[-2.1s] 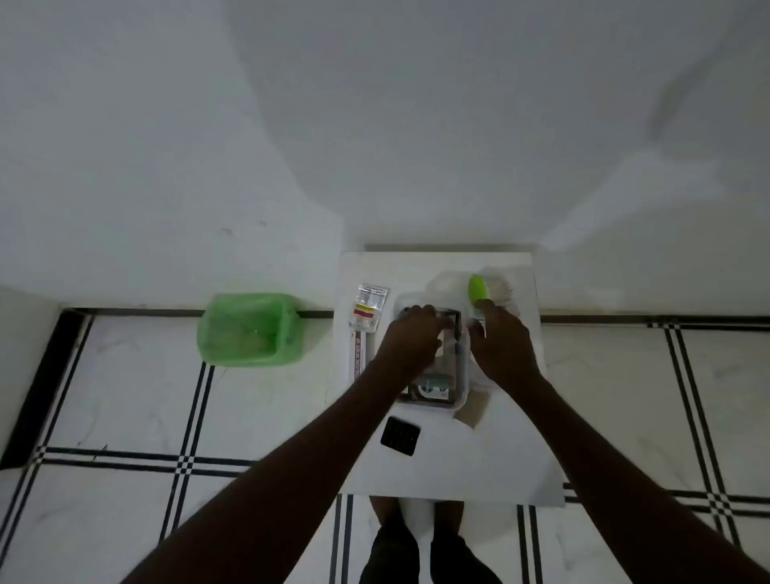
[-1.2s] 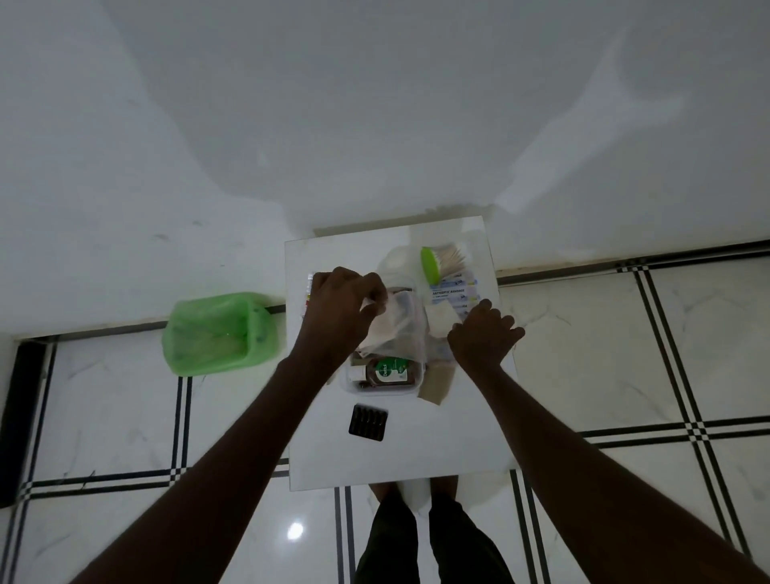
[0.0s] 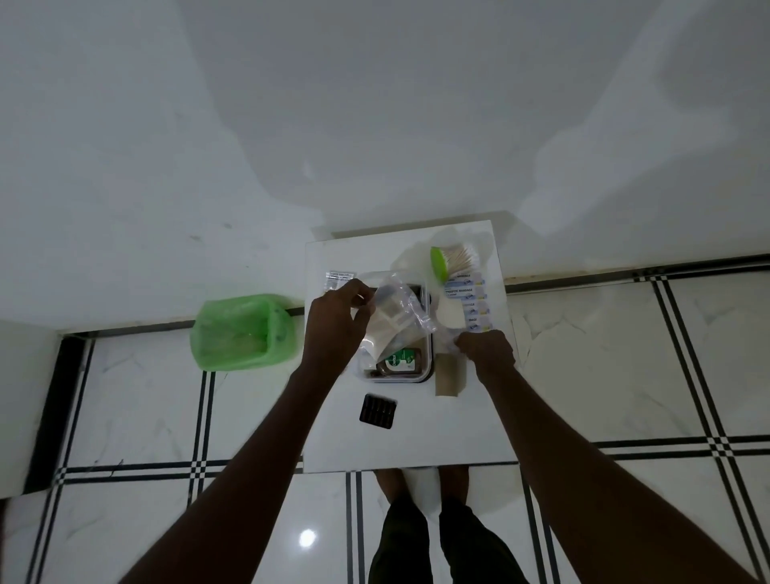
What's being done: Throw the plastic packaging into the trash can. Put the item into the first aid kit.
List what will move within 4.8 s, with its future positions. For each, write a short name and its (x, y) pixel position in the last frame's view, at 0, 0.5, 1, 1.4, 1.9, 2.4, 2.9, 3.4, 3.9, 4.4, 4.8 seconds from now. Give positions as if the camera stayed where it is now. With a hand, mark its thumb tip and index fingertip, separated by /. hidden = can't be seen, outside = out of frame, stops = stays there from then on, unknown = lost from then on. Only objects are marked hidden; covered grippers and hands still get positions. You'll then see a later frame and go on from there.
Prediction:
clear plastic packaging with white label: (395, 319) (380, 306) (192, 328) (152, 351) (205, 343) hidden hidden hidden hidden hidden hidden
clear plastic wrapper with white label: (451, 314) (443, 271) (225, 296) (192, 329) (230, 333) (243, 335) (257, 338) stops
tan bandage roll: (448, 374) (448, 374) hidden hidden hidden hidden hidden hidden (442, 371) (372, 339) (367, 339)
black pill blister pack: (378, 411) (378, 411) (378, 411) (378, 411) (378, 411) (378, 411) (378, 411) (378, 411) (383, 410) (335, 386) (355, 299)
left hand: (371, 302)/(371, 301) (349, 294)/(347, 294) (166, 326)/(167, 324) (143, 357)/(146, 361) (213, 346)/(209, 343) (173, 327)/(178, 323) (268, 294)/(267, 278) (343, 367)/(346, 362) (388, 414)/(372, 394) (334, 390)/(327, 389) (342, 309)/(346, 295)
right hand: (456, 341)/(464, 348) (461, 270)/(467, 276) (245, 284)/(241, 281) (198, 318)/(200, 316) (234, 333)/(240, 334) (193, 321)/(205, 305) (275, 282)/(284, 252) (433, 366)/(439, 336) (429, 374)/(471, 348) (363, 331)/(404, 324) (384, 348)/(388, 330)

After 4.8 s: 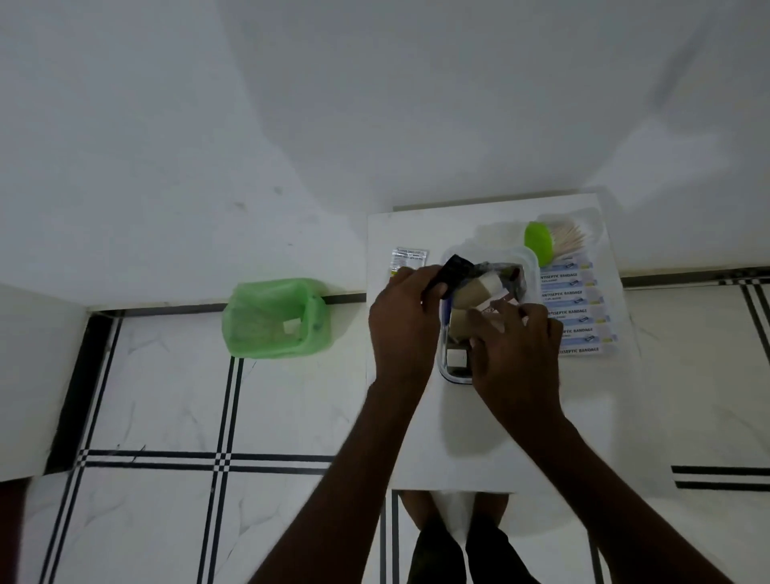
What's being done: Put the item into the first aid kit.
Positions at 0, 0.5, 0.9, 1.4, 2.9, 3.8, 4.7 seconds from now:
tan bandage roll: (469, 325) (479, 322) (515, 312) (502, 310) stops
black pill blister pack: (452, 273) (460, 273) (465, 272) (472, 272) hidden hidden hidden
cotton swab container with green lid: (552, 241) (552, 241) (552, 241) (546, 243) (488, 276) stops
white ointment box with red stripe: (401, 338) (401, 338) (401, 338) hidden (497, 284) (529, 278) (522, 293)
white povidone-iodine ointment box: (493, 301) (493, 301) (493, 301) (493, 301) (513, 282) hidden (530, 293)
left hand: (435, 286)/(441, 268) (468, 273)/(470, 269) (502, 276)/(510, 260) (444, 284)/(434, 256) (517, 307)/(495, 269) (471, 298)/(462, 258) (412, 268)/(397, 253)
right hand: (480, 339)/(484, 317) (498, 346)/(492, 313) (535, 328)/(529, 306) (555, 270)/(551, 212) (507, 268)/(500, 262) (515, 284)/(545, 239) (578, 293)/(591, 277)

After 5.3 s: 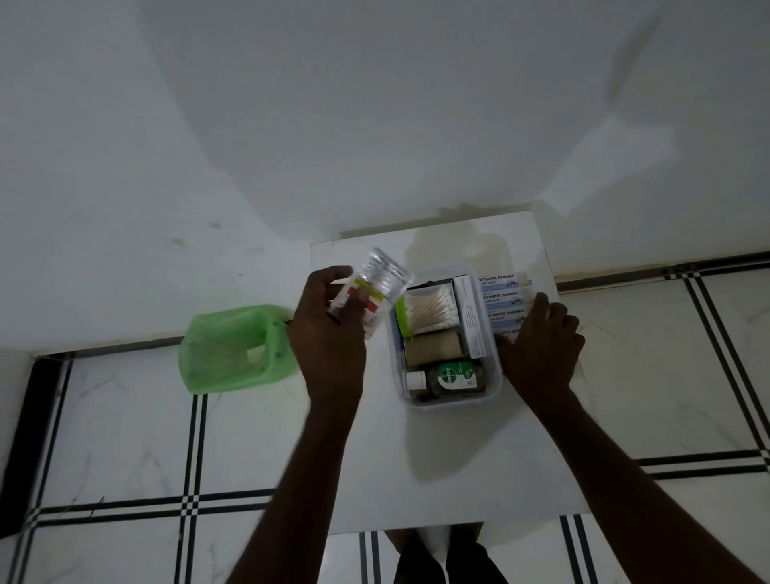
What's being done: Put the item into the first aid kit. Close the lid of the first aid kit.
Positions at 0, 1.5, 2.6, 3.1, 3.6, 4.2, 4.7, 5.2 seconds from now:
strip of adhesive bandages: (509, 313) (437, 337) (437, 337) hidden hidden hidden hidden hidden
black first aid kit lid: hidden hidden (455, 324) (444, 329) (437, 322) stops
left hand: (356, 291)/(349, 276) (403, 334)/(377, 296) (380, 329)/(377, 319) (396, 326)/(376, 304) (387, 310)/(379, 296) (405, 367)/(395, 366) (379, 255)/(382, 274) (398, 256)/(393, 273)
right hand: (492, 338)/(542, 303) (498, 303)/(496, 303) (408, 353)/(419, 333) (489, 314)/(493, 313) (476, 315)/(485, 317) (478, 359)/(478, 362) (459, 238)/(459, 261) (448, 242)/(455, 266)

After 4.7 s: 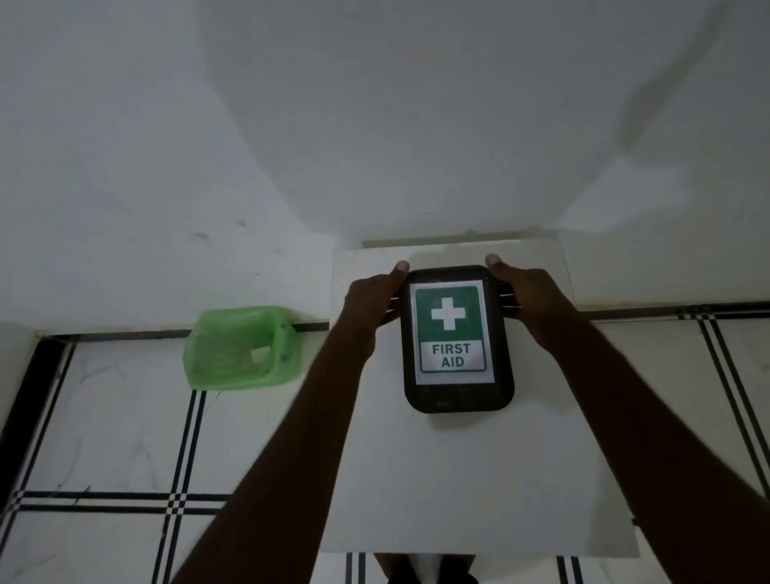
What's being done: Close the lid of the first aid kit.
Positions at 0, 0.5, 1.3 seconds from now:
left hand: (406, 267)/(405, 286) (424, 269)/(416, 286) (420, 339)/(407, 343)
right hand: (488, 257)/(484, 280) (475, 260)/(479, 285) (488, 331)/(496, 343)

